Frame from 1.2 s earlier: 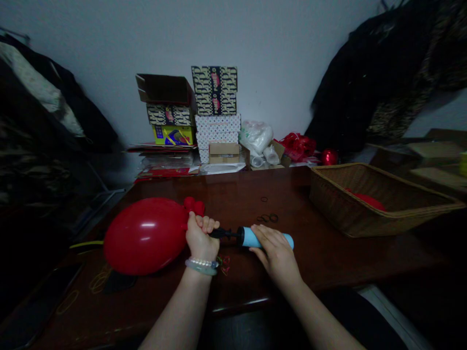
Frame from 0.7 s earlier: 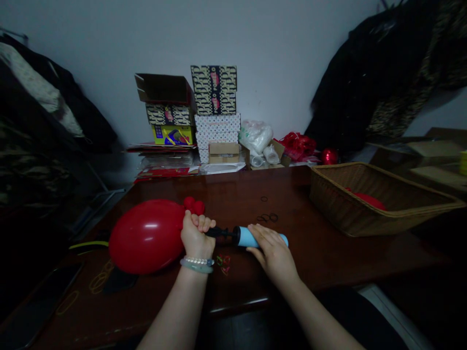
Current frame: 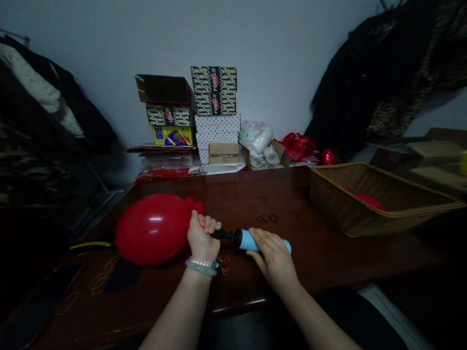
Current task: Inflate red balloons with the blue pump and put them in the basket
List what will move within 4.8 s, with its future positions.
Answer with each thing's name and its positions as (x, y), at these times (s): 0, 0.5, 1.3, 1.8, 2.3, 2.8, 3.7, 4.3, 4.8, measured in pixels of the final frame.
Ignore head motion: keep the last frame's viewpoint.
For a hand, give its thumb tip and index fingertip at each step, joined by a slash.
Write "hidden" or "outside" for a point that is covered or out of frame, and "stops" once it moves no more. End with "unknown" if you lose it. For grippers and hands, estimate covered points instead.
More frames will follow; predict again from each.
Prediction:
inflated red balloon: (155, 228) (146, 229) (163, 224) (153, 227) (148, 230) (164, 229) (153, 237) (149, 236) (141, 236)
left hand: (198, 209)/(201, 227) (193, 206)/(195, 223) (202, 208)/(204, 225) (195, 207)/(196, 223) (190, 208)/(191, 223) (196, 210)/(203, 228) (191, 210)/(197, 225) (189, 209)/(194, 224) (184, 209)/(189, 225)

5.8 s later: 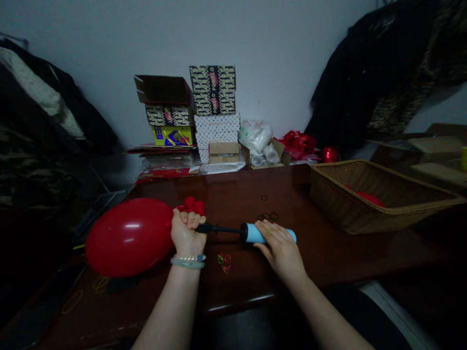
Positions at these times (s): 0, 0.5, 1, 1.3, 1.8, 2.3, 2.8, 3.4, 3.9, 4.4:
inflated red balloon: (131, 237) (160, 228) (138, 238) (140, 235) (156, 235) (131, 241) (149, 234) (145, 239) (145, 234) (154, 237)
left hand: (178, 207)/(184, 223) (198, 209)/(205, 227) (180, 208)/(185, 223) (185, 209)/(190, 224) (195, 210)/(201, 227) (178, 209)/(183, 223) (193, 208)/(198, 225) (186, 208)/(193, 224) (190, 208)/(195, 225) (195, 210)/(202, 227)
right hand: (259, 242)/(256, 223) (251, 248)/(249, 229) (257, 243)/(255, 224) (260, 241)/(257, 223) (249, 247)/(247, 228) (261, 240)/(259, 222) (253, 244)/(250, 226) (257, 243)/(254, 224) (258, 244)/(255, 225) (252, 247)/(249, 227)

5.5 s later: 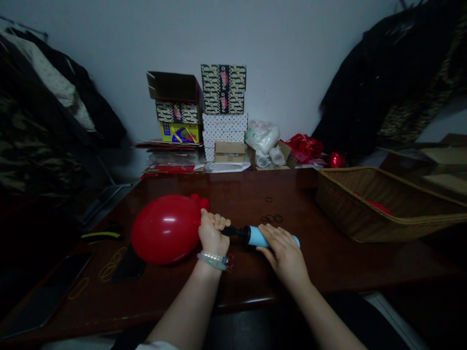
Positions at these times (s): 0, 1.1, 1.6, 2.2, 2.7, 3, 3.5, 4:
inflated red balloon: (167, 229) (171, 226) (153, 230) (172, 201) (132, 234) (154, 223) (155, 222) (148, 227)
left hand: (206, 207)/(212, 224) (208, 208)/(215, 225) (191, 205)/(200, 218) (218, 209)/(217, 203) (196, 209)/(190, 211) (201, 208)/(202, 205) (206, 208)/(206, 220) (195, 207)/(196, 220)

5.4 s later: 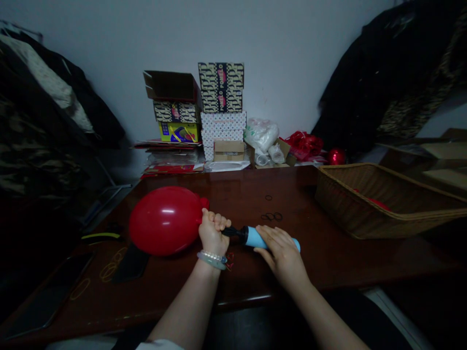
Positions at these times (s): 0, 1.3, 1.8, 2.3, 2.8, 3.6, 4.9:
inflated red balloon: (166, 221) (154, 231) (141, 234) (158, 227) (138, 234) (139, 234) (165, 225)
blue hand pump: (259, 238) (256, 237) (261, 234) (257, 238) (261, 235) (261, 235) (269, 237)
left hand: (205, 207)/(212, 222) (199, 206)/(205, 221) (193, 206)/(198, 221) (203, 207)/(210, 221) (192, 206)/(197, 221) (192, 206)/(197, 219) (208, 210)/(220, 212)
right hand: (257, 247)/(256, 228) (258, 245)/(255, 226) (264, 243)/(261, 225) (257, 248)/(256, 228) (266, 243)/(263, 224) (264, 245)/(262, 226) (259, 243)/(251, 226)

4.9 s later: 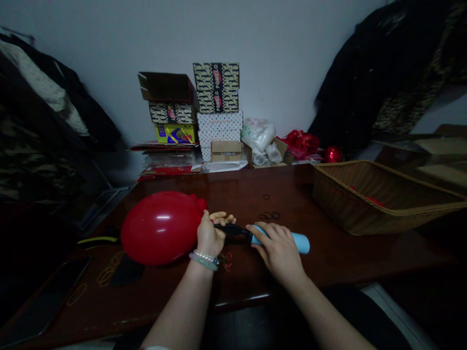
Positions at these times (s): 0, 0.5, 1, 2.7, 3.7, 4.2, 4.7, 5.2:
inflated red balloon: (161, 227) (172, 202) (183, 195) (260, 202) (265, 218) (270, 222) (270, 233) (268, 232)
blue hand pump: (266, 236) (311, 229) (305, 227) (302, 230) stops
left hand: (205, 211)/(217, 213) (205, 202)/(213, 216) (217, 202)/(224, 220) (246, 241)/(241, 255) (241, 214)/(242, 215) (228, 206)/(230, 207) (241, 216)/(243, 213) (239, 216)/(239, 216)
right hand: (256, 243)/(248, 226) (295, 222)/(295, 206) (292, 222)/(295, 212) (248, 236)/(233, 225) (246, 214)/(238, 206) (279, 226)/(294, 177) (281, 247)/(285, 202) (281, 251)/(284, 203)

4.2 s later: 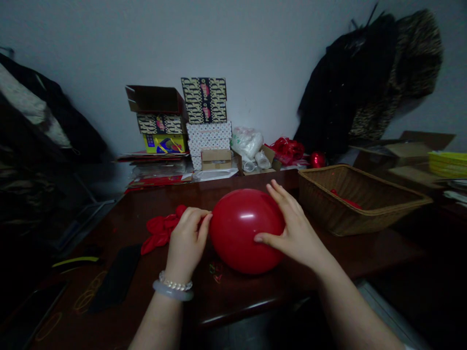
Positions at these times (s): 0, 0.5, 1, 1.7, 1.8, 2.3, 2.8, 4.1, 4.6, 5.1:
inflated red balloon: (248, 231) (251, 241) (249, 240) (219, 199) (218, 197) (222, 209) (223, 207) (243, 274) (252, 252) (253, 255)
small red rubber band: hidden hidden hidden hidden hidden (217, 279) (215, 271) (236, 228) (241, 227) hidden
left hand: (210, 218)/(212, 218) (223, 226)/(225, 223) (220, 227)/(222, 226) (183, 215)/(181, 215) (183, 215)/(181, 216) (187, 217)/(187, 218) (190, 218)/(190, 219) (231, 237)/(239, 235) (233, 236)/(241, 232) (237, 237)/(245, 232)
right hand: (256, 234)/(268, 187) (261, 254)/(264, 210) (261, 259)/(263, 212) (237, 255)/(235, 253) (226, 274)/(224, 273) (215, 286)/(219, 279) (218, 269)/(219, 272) (240, 228)/(239, 232) (249, 225)/(247, 228) (242, 232)/(258, 241)

